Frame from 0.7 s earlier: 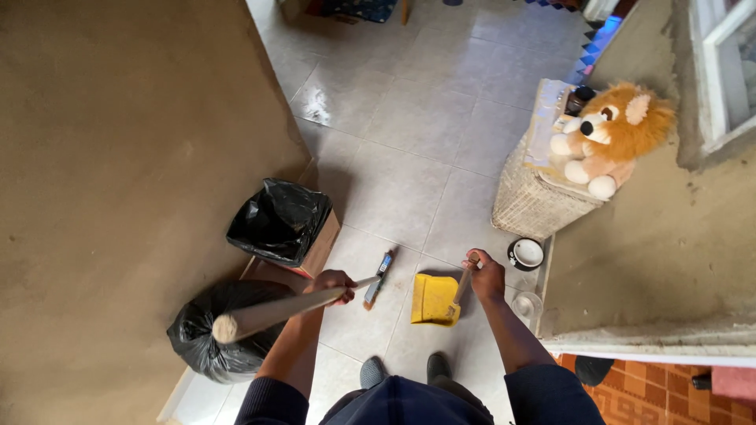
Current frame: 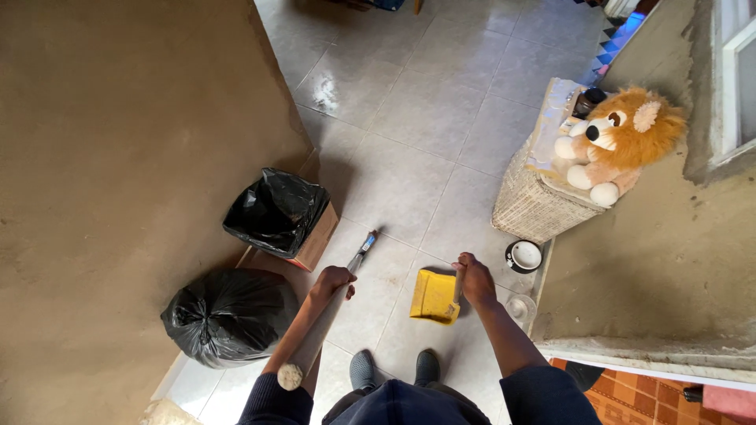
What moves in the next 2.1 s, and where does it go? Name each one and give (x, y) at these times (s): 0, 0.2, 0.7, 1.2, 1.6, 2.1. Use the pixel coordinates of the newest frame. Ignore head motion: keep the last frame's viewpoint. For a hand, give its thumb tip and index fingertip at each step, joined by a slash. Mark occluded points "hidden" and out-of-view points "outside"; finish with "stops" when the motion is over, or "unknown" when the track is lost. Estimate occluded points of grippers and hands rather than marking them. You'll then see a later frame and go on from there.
broom with wooden handle: (324, 319) (332, 329) (346, 337) (352, 321) (344, 316) (374, 336)
yellow long-handled dustpan: (435, 295) (437, 297) (439, 303) (438, 313) (441, 323) (443, 322)
left hand: (356, 274)/(354, 280) (354, 279)/(358, 284) (384, 297)/(389, 301) (383, 284)/(384, 289) (396, 292)/(398, 301) (396, 295)/(392, 298)
right hand: (454, 262)/(460, 256) (454, 266)/(460, 260) (459, 276)/(463, 270) (464, 288)/(469, 285) (468, 297)/(475, 294) (475, 302)/(480, 299)

